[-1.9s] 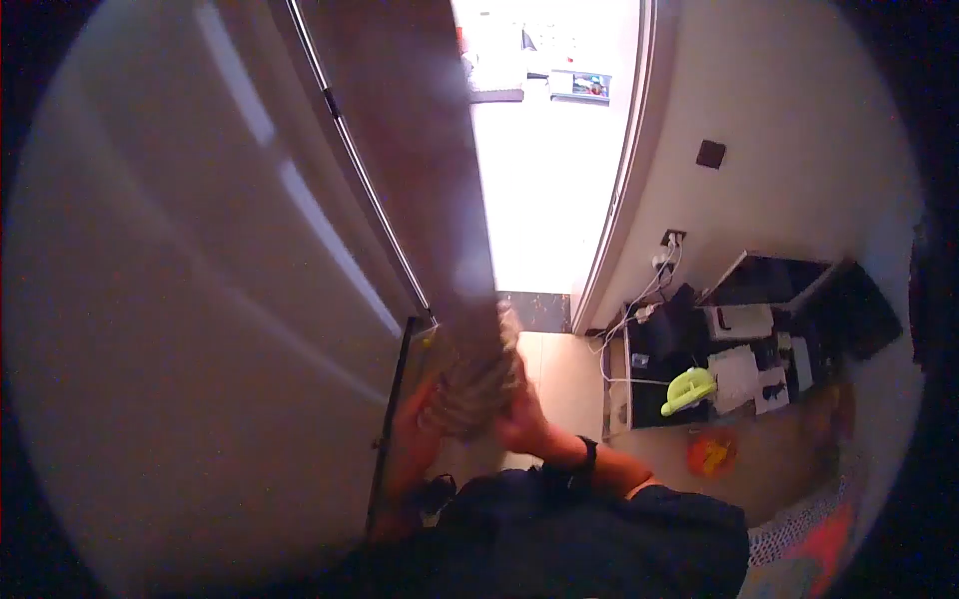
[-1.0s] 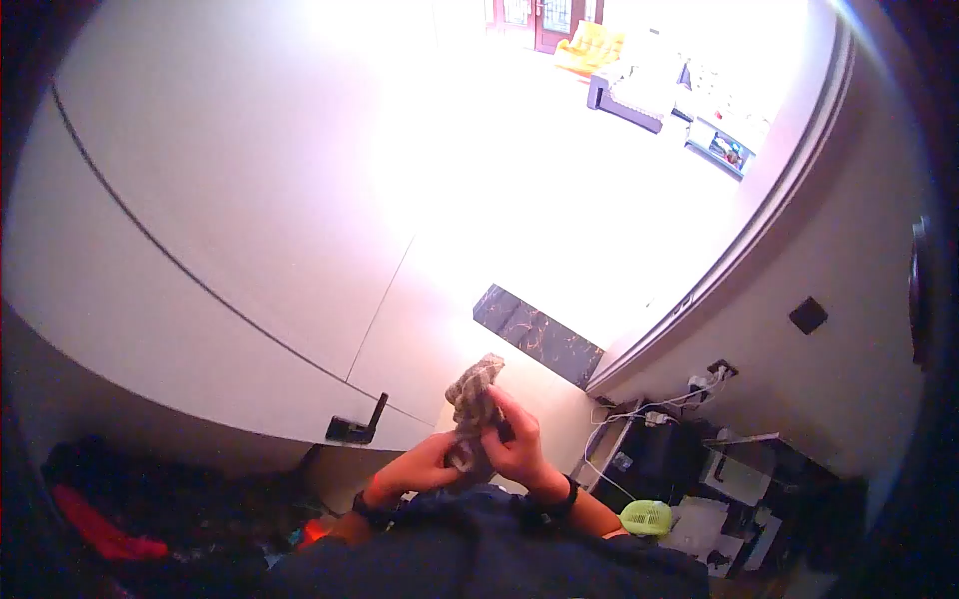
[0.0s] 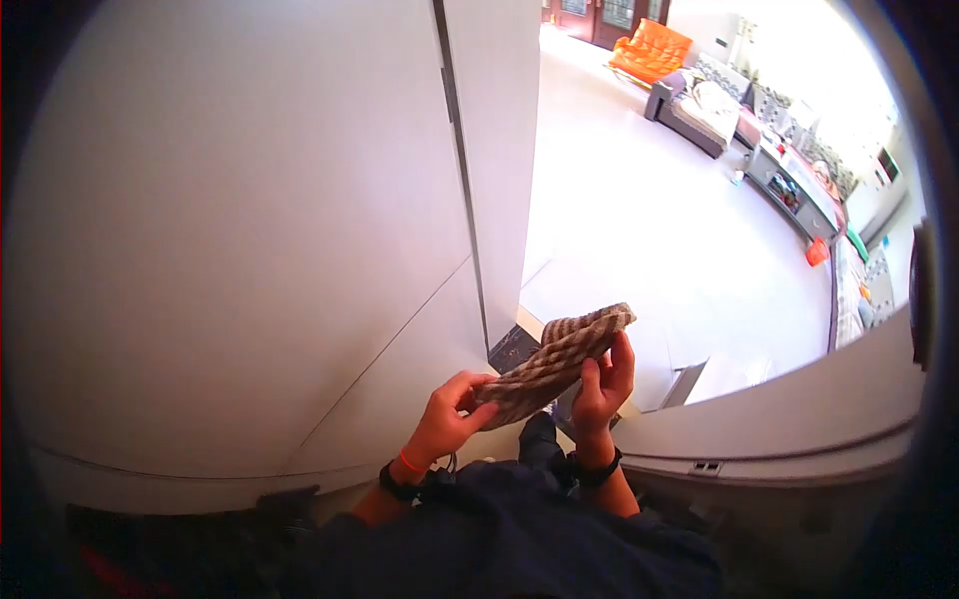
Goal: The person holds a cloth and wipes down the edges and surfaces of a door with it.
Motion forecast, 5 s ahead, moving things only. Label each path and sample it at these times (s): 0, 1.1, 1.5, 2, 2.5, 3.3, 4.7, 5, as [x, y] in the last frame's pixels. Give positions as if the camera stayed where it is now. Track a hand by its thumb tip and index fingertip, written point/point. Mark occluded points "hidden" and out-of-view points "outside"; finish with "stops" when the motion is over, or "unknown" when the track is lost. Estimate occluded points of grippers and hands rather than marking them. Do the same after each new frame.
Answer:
brown striped cloth: [551, 364] [599, 374] [609, 370] [606, 365] [604, 369] [603, 375] [598, 378] [593, 378]
left hand: [494, 410]/[493, 383] [581, 404]/[584, 405] [610, 391]/[606, 395] [605, 371]/[595, 366] [608, 370]/[601, 369] [608, 380]/[603, 376] [606, 379]/[598, 380] [603, 380]/[594, 380]
right hand: [586, 362]/[617, 328] [612, 357]/[626, 335] [610, 358]/[622, 332] [606, 364]/[616, 348] [612, 367]/[609, 334] [607, 368]/[599, 347] [610, 382]/[607, 374] [603, 388]/[602, 375]

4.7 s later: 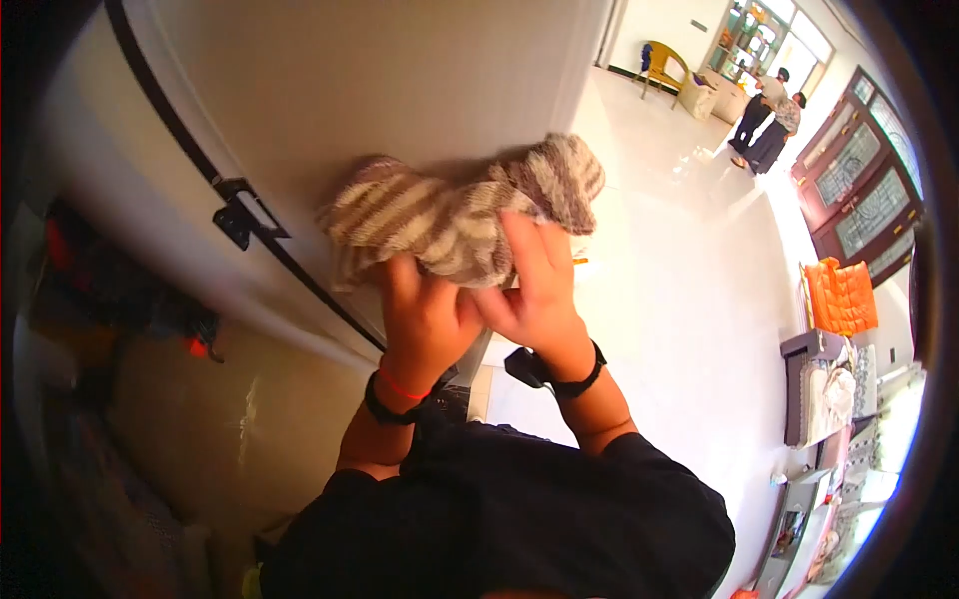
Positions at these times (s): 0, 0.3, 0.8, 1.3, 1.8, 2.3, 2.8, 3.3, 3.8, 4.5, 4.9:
brown striped cloth: [465, 222] [467, 239] [472, 266] [479, 232] [478, 234] [473, 261] [468, 285] [468, 277] [476, 187] outside hidden
left hand: [483, 275]/[461, 229] [482, 286]/[464, 243] [487, 297]/[474, 256] [490, 269]/[469, 223] [488, 272]/[475, 228] [489, 279]/[481, 245] [501, 304]/[488, 269] [505, 293]/[496, 256] [509, 251]/[488, 199] [541, 58]/outside unknown
right hand: [475, 268]/[484, 215] [461, 287]/[479, 235] [468, 293]/[491, 249] [475, 259]/[558, 166] [484, 255]/[552, 169] [493, 275]/[500, 221] [481, 300]/[487, 267] [497, 287]/[496, 247] [515, 234]/[547, 142] unknown

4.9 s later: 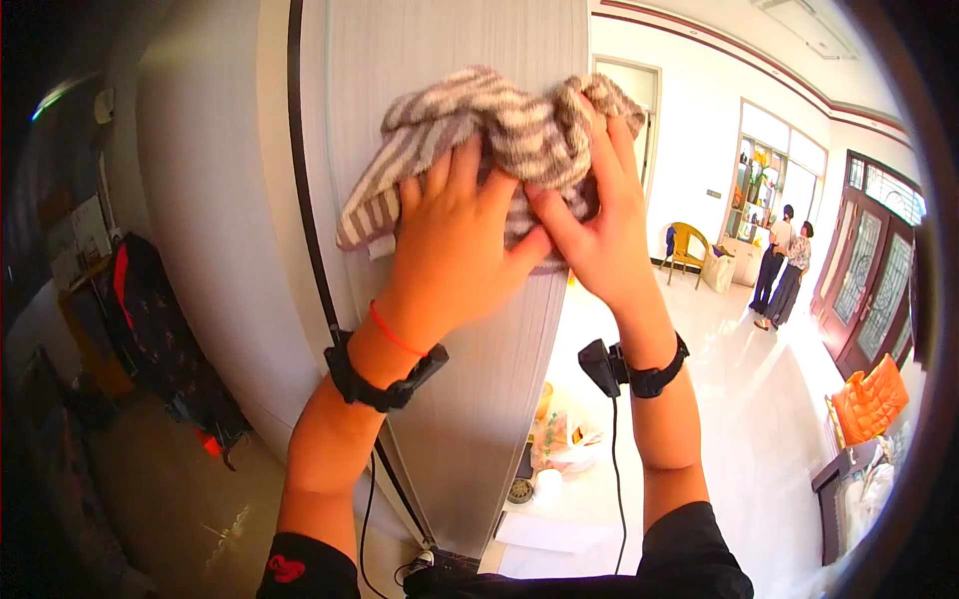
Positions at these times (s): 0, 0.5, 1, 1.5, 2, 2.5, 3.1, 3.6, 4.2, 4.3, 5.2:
brown striped cloth: [494, 132] [495, 199] [500, 166] [511, 135] [518, 123] [521, 129] [523, 131] [515, 121] [506, 121] [502, 134] [463, 203]
left hand: [538, 229]/[520, 158] [524, 290]/[517, 221] [492, 245]/[504, 206] [509, 211]/[521, 171] [515, 201]/[529, 163] [514, 193]/[523, 183] [504, 170]/[524, 166] [523, 185]/[532, 159] [510, 185]/[520, 151] [502, 203]/[513, 169] [467, 263]/[469, 246]
right hand: [546, 189]/[571, 101] [548, 265]/[558, 193] [541, 231]/[563, 164] [540, 194]/[570, 133] [546, 188]/[570, 120] [549, 208]/[571, 138] [539, 225]/[567, 162] [540, 225]/[554, 153] [534, 223]/[568, 136] [528, 211]/[560, 114] [539, 228]/[585, 120]

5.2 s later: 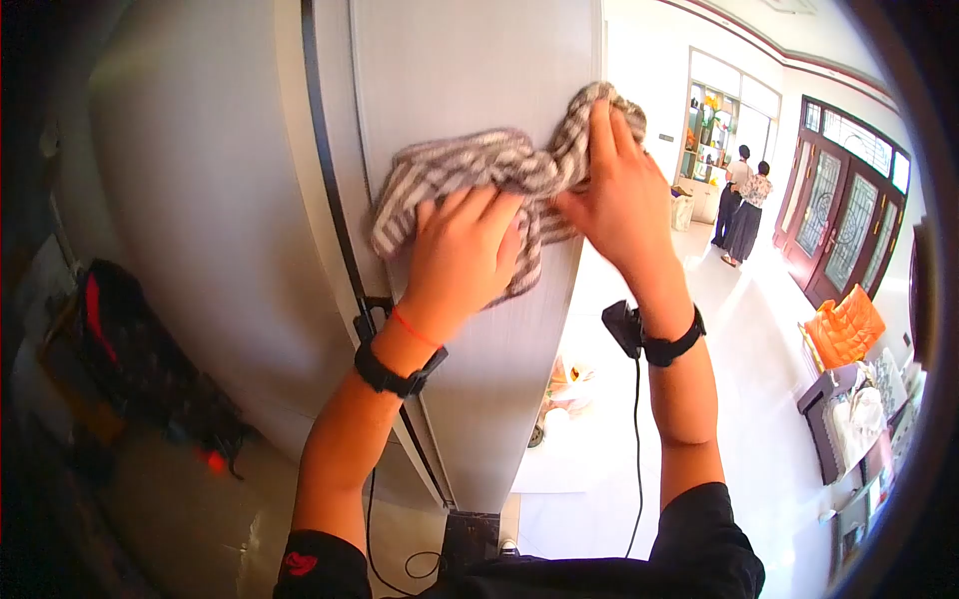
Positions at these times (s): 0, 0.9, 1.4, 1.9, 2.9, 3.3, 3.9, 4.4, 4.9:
brown striped cloth: [502, 172] outside outside outside [543, 48] [546, 65] [535, 218] [539, 229] [538, 206]
left hand: [512, 223]/[512, 208] [504, 8]/outside [498, 19]/[480, 3] [494, 33]/[483, 12] outside [581, 88]/[558, 88] [555, 229]/[528, 207] [545, 251]/[509, 220] [572, 225]/[514, 193]
right hand: [563, 189]/[599, 104] [526, 37]/outside [522, 36]/outside [522, 40]/outside [588, 18]/[609, 3] [612, 92]/[636, 68] [598, 232]/[601, 195] [584, 245]/[579, 213] [584, 195]/[587, 179]

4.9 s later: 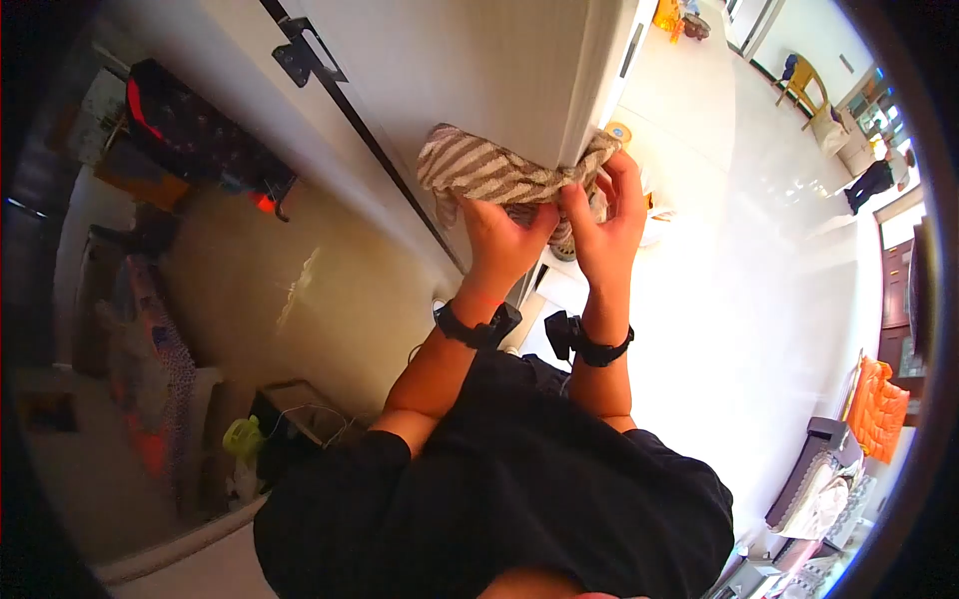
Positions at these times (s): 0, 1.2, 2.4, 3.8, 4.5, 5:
brown striped cloth: [512, 177] [513, 173] [510, 184] [497, 163] [505, 200] [491, 176]
left hand: [556, 197]/[492, 156] [543, 202]/[503, 162] [535, 212]/[509, 173] [486, 174]/[481, 154] [500, 217]/[487, 191] [484, 191]/[467, 167]
right hand: [567, 182]/[593, 154] [562, 173]/[589, 138] [557, 180]/[584, 136] [515, 191]/[584, 143] [522, 214]/[565, 173] [531, 194]/[560, 149]

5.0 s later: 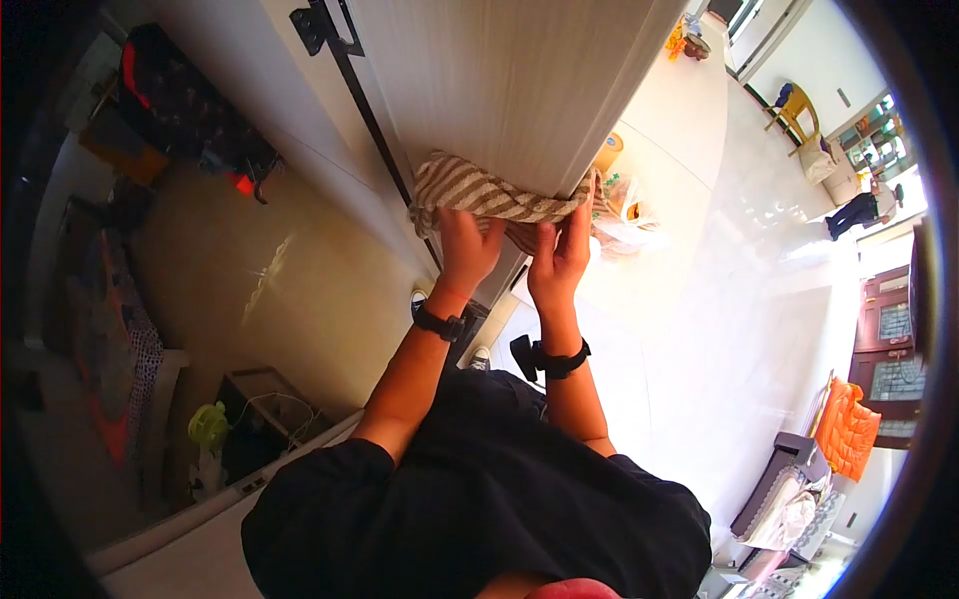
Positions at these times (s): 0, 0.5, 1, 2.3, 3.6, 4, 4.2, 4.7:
brown striped cloth: [505, 199] [496, 221] [493, 220] [494, 175] [504, 194] [510, 187] [509, 192] [496, 209]
left hand: [493, 212]/[479, 186] [499, 232]/[487, 208] [493, 231]/[479, 210] [528, 199]/[504, 163] [522, 211]/[501, 179] [547, 204]/[518, 151] [543, 210]/[517, 159] [475, 213]/[466, 197]
right hand: [546, 222]/[582, 182] [540, 232]/[567, 198] [548, 238]/[563, 205] [563, 197]/[570, 160] [587, 228]/[601, 219] [558, 196]/[606, 167] [540, 203]/[578, 171] [536, 222]/[585, 194]

